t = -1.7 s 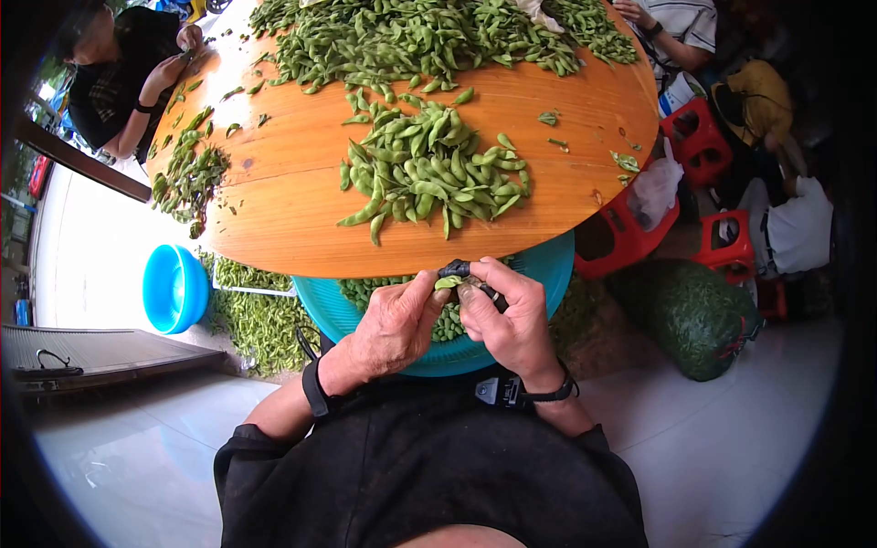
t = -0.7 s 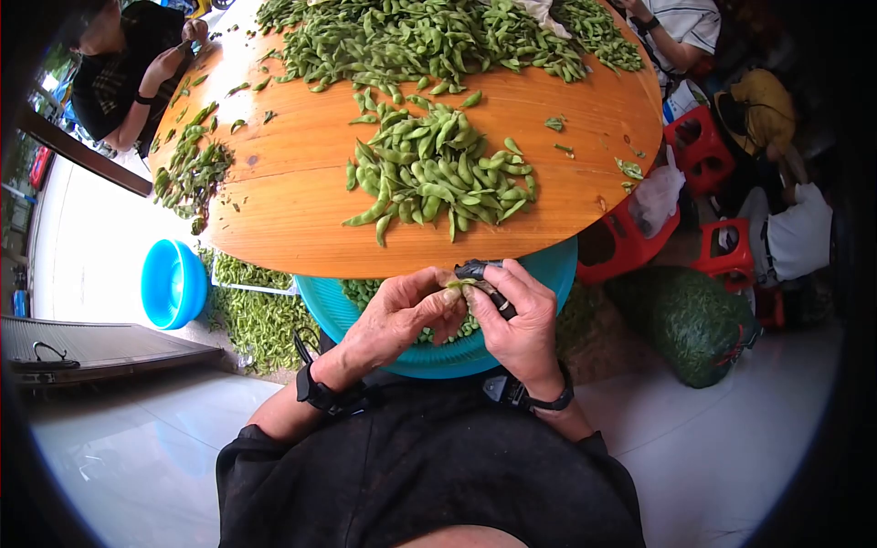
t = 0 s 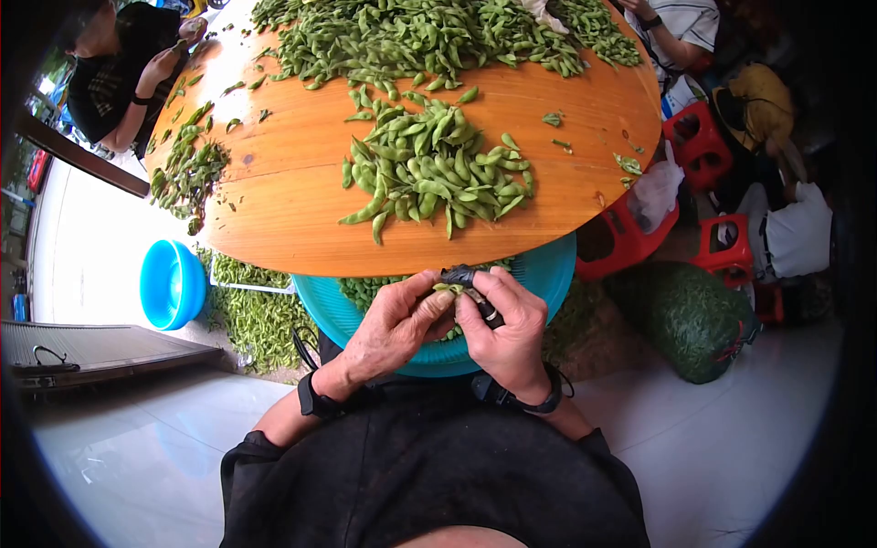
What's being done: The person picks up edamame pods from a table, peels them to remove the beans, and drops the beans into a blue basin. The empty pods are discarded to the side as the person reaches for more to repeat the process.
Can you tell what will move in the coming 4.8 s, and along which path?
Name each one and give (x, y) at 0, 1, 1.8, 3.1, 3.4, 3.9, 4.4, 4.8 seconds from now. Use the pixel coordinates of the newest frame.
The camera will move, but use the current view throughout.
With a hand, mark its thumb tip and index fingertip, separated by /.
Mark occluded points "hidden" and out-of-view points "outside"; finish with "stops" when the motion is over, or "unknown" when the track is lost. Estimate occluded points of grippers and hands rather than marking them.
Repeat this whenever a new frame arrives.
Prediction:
small black peeling tool: (470, 285) (622, 306) (488, 277) (492, 278) (494, 288) (493, 290) (487, 300) (492, 300)
green edamame pod: (449, 288) (589, 326) hidden hidden hidden hidden hidden hidden
cluster of edamame pods: hidden hidden (459, 271) (484, 259) (476, 259) (482, 257) (463, 270) (466, 271)
left hand: (449, 288)/(458, 301) (447, 274)/(444, 259) (438, 287)/(437, 278) (464, 282)/(463, 269) (470, 285)/(464, 290) (470, 279)/(473, 286) (453, 292)/(458, 286) (460, 302)/(466, 292)
right hand: (460, 293)/(464, 275) (613, 318)/(619, 295) (479, 294)/(473, 278) (484, 289)/(477, 281) (488, 284)/(484, 276) (482, 289)/(482, 276) (474, 300)/(475, 284) (485, 298)/(486, 287)

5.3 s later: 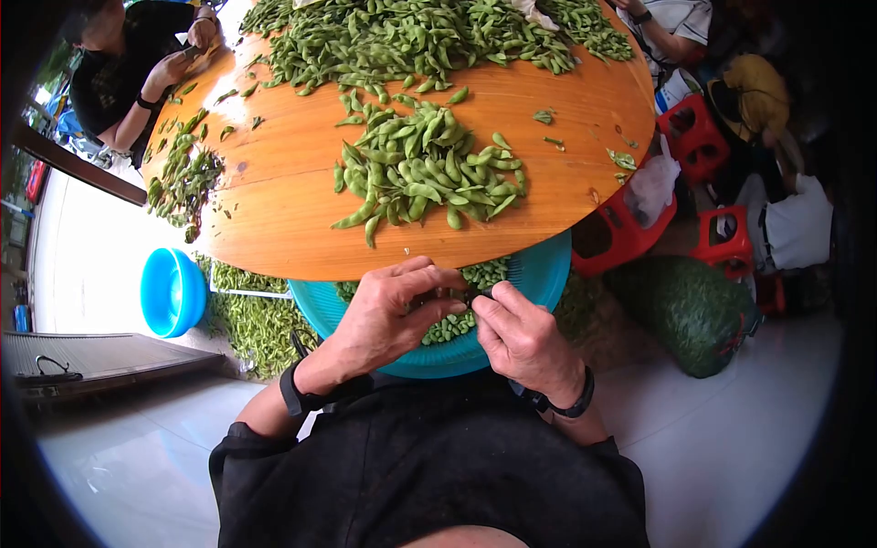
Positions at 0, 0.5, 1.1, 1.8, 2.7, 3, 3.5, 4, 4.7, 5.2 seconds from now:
small black peeling tool: (478, 295) (497, 281) (511, 273) (499, 276) (492, 294) (492, 308) (481, 289) (470, 292) (529, 297) (593, 297)
cluster of edamame pods: (463, 293) (496, 247) (486, 258) (496, 257) (485, 273) (475, 280) (480, 303) (479, 311) (502, 331) hidden
left hand: (456, 308)/(459, 288) (461, 296)/(462, 291) (469, 261)/(485, 234) (478, 280)/(470, 291) (458, 297)/(458, 284) (461, 311)/(459, 296) (444, 307)/(454, 285) (465, 307)/(466, 281) (502, 329)/(496, 326) (443, 233)/(469, 208)
right hand: (481, 319)/(476, 301) (499, 290)/(496, 275) (510, 282)/(508, 267) (500, 286)/(488, 279) (478, 301)/(476, 289) (478, 301)/(476, 291) (472, 310)/(476, 290) (474, 313)/(473, 298) (515, 312)/(522, 300) (587, 304)/(586, 293)

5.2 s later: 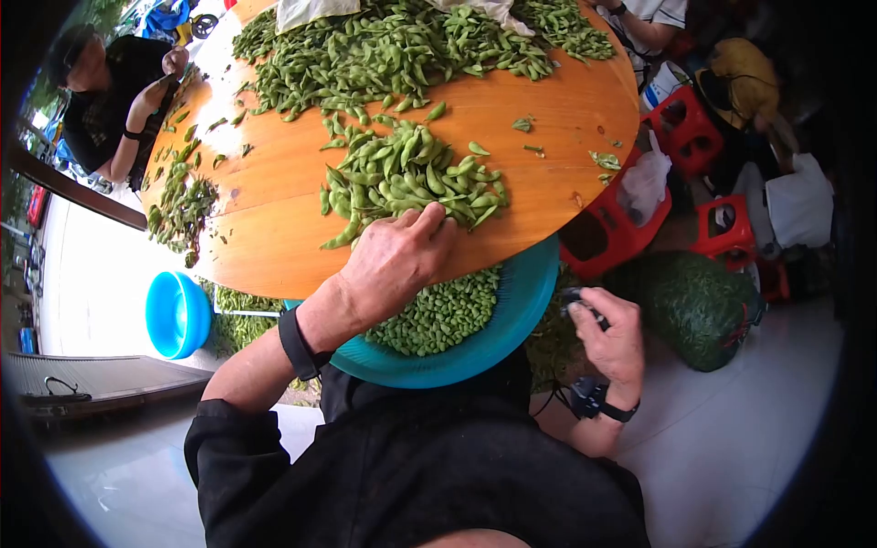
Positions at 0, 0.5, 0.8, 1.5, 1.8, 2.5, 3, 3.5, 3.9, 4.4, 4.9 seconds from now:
small black peeling tool: (580, 301) (467, 283) (462, 291) (456, 296) (466, 313) (597, 326) (463, 293) (441, 286) (443, 293) (444, 294) (476, 283)
green edamame pod: hidden (442, 285) (444, 292) (444, 302) (443, 308) (560, 334) hidden hidden hidden hidden hidden
green edamame pod: (356, 250) (356, 250) (356, 250) (356, 250) (356, 250) (378, 269) (394, 284) (427, 290) (429, 305) (411, 330) hidden
left hand: (424, 248)/(448, 223) (434, 304)/(430, 288) (431, 303)/(427, 298) (434, 313)/(422, 295) (440, 332)/(438, 290) (376, 289)/(373, 265) (388, 290)/(383, 286) (423, 302)/(412, 300) (416, 300)/(417, 318) (410, 331)/(396, 336) (404, 309)/(417, 295)
right hand: (575, 309)/(573, 298) (462, 300)/(447, 284) (454, 303)/(444, 292) (454, 311)/(442, 303) (452, 324)/(447, 311) (595, 340)/(589, 318) (460, 311)/(451, 290) (443, 307)/(424, 289) (440, 314)/(429, 300) (449, 323)/(435, 305) (468, 303)/(470, 284)

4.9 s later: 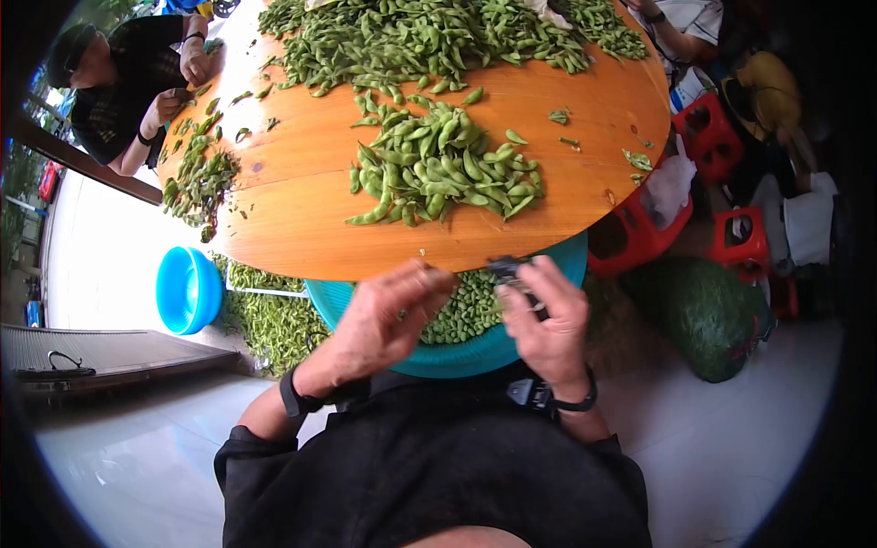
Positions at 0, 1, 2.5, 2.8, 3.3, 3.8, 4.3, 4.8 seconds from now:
small black peeling tool: (511, 273) (483, 283) (477, 289) (483, 287) (631, 304) (499, 286) (484, 278) (485, 282)
long green edamame pod: (371, 215) (468, 291) (454, 299) (460, 298) hidden hidden hidden hidden
green edamame pod: hidden hidden hidden hidden hidden (443, 264) (469, 281) (469, 286)
left hand: (437, 296)/(450, 282) (457, 298)/(456, 295) (451, 298)/(462, 289) (450, 303)/(461, 291) (395, 228)/(396, 215) (435, 275)/(429, 269) (444, 300)/(459, 295) (452, 302)/(468, 284)
right hand: (501, 293)/(505, 274) (481, 300)/(474, 284) (482, 307)/(479, 292) (482, 303)/(480, 289) (630, 321)/(628, 301) (498, 302)/(488, 284) (490, 293)/(466, 277) (484, 295)/(467, 286)

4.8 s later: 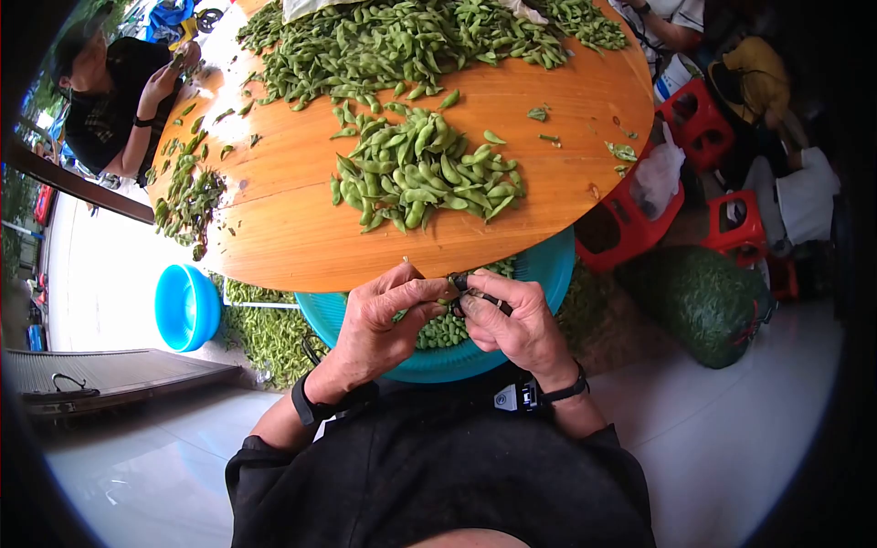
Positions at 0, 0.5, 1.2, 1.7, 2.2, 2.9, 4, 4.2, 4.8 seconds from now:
small black peeling tool: (467, 286) (459, 296) (466, 302) (448, 293) (539, 292) (509, 287) (477, 298) (473, 311) (474, 307)
green edamame pod: (451, 290) (453, 314) (442, 301) (434, 298) (525, 302) hidden hidden hidden hidden
left hand: (436, 308)/(449, 289) (441, 324)/(452, 284) (429, 295)/(447, 290) (423, 303)/(450, 286) (405, 319)/(427, 279) (356, 239)/(351, 238) (448, 323)/(443, 296) (446, 305)/(443, 297) (455, 311)/(451, 291)
right hand: (465, 299)/(449, 291) (467, 305)/(450, 310) (458, 311)/(455, 297) (452, 311)/(448, 295) (536, 311)/(533, 297) (509, 302)/(502, 287) (469, 314)/(457, 310) (461, 315)/(457, 311) (467, 318)/(462, 302)

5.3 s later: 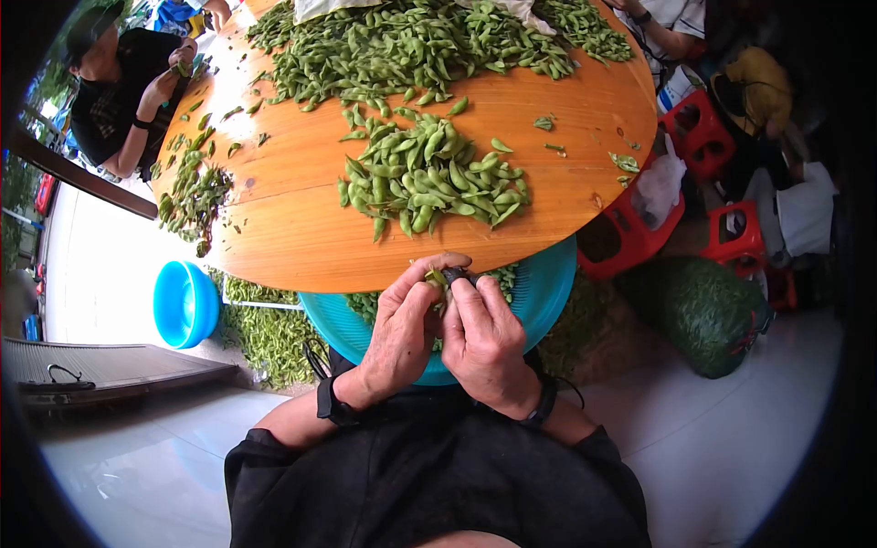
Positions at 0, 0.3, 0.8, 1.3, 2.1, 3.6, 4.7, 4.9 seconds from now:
small black peeling tool: (458, 277) (458, 275) (472, 288) (476, 284) (469, 290) (634, 295) (467, 298) (465, 301)
green edamame pod: (436, 279) (435, 282) (448, 293) (450, 289) (447, 300) hidden hidden hidden
short green edamame pod: (378, 227) (378, 227) (378, 227) (378, 227) (378, 227) hidden (452, 311) (455, 319)
left hand: (434, 285)/(459, 264) (431, 287)/(451, 268) (431, 292)/(457, 279) (442, 298)/(452, 293) (456, 303)/(447, 317) (373, 242)/(364, 233) (444, 318)/(429, 301) (444, 326)/(440, 303)
right hand: (455, 299)/(452, 276) (456, 294)/(452, 270) (463, 301)/(461, 286) (468, 296)/(469, 280) (464, 302)/(463, 285) (632, 305)/(636, 288) (471, 313)/(456, 302) (472, 319)/(456, 313)

